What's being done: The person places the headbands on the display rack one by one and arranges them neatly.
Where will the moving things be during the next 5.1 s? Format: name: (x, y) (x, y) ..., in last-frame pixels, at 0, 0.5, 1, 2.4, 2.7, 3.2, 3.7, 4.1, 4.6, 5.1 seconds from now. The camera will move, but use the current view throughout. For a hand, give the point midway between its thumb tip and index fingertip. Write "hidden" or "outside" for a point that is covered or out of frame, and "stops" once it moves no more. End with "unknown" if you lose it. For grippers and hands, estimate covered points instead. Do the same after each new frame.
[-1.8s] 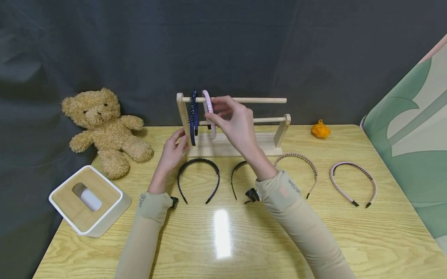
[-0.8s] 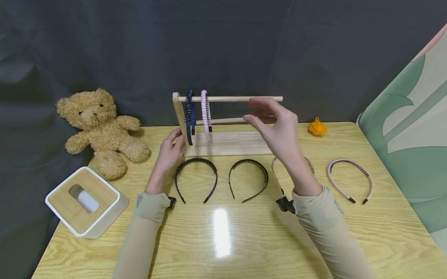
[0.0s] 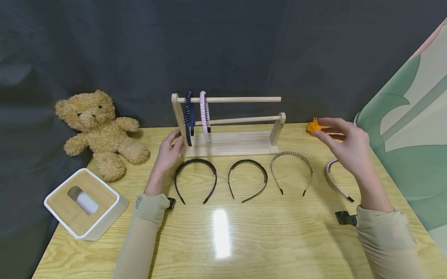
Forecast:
pink toothed headband: (346, 177) (346, 177) (346, 177) (348, 176) (347, 174) (349, 172) (349, 170) (350, 168) (348, 163) (347, 157)
right hand: (321, 127) (344, 146) (358, 159) (367, 170) (368, 170) (370, 171) (374, 169) (374, 165) (373, 161) (373, 156)

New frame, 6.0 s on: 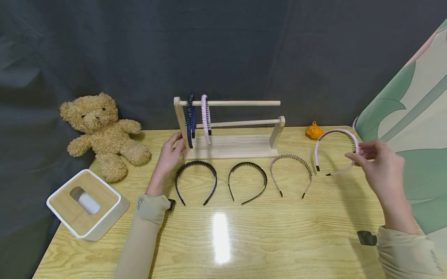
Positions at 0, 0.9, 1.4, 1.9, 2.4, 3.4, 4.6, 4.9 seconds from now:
pink toothed headband: (338, 147) (326, 136) (323, 131) (321, 123) (317, 113) (301, 100) (270, 96) (260, 96)
right hand: (360, 151) (348, 142) (342, 138) (339, 132) (334, 124) (316, 112) (280, 108) (271, 109)

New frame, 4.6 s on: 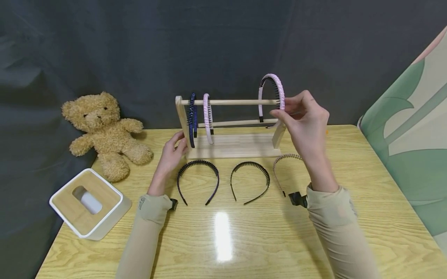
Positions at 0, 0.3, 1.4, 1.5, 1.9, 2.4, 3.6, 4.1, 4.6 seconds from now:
pink toothed headband: (273, 95) (264, 95) (238, 96) (236, 97) (232, 100) (228, 107) (226, 114) stops
right hand: (284, 107) (274, 107) (245, 110) (244, 110) (239, 113) (233, 118) (234, 121) (246, 121) (270, 127)

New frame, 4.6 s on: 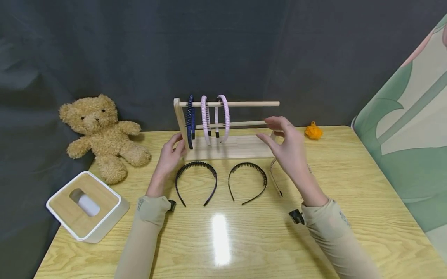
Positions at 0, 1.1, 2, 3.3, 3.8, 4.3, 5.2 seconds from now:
thin pinkish-brown wavy headband: (290, 173) (290, 173) (291, 172) (291, 171) (292, 169) (294, 167) (296, 159)
right hand: (266, 128) (305, 153) (309, 163) (312, 165) (314, 162) (317, 159) (322, 153)

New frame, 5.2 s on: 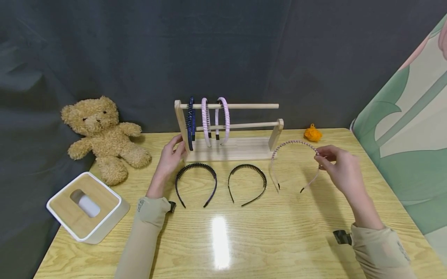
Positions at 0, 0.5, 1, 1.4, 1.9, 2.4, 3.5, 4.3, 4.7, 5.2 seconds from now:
thin pinkish-brown wavy headband: (295, 161) (299, 155) (302, 147) (302, 138) (303, 128) (302, 115) (277, 102) (254, 105) (246, 108) (239, 114)
right hand: (321, 155) (326, 150) (329, 144) (329, 137) (328, 131) (323, 125) (293, 114) (267, 117) (259, 119) (251, 122)

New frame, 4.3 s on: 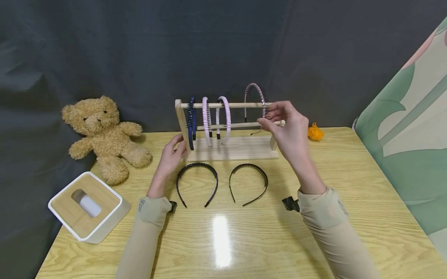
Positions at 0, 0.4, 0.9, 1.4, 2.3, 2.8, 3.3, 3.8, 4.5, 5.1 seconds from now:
thin pinkish-brown wavy headband: (256, 104) (248, 107) (240, 113) (238, 116) stops
right hand: (269, 116) (260, 118) (252, 122) (249, 124) (253, 124) (260, 131) (266, 150) (267, 169) (269, 178) (269, 178)

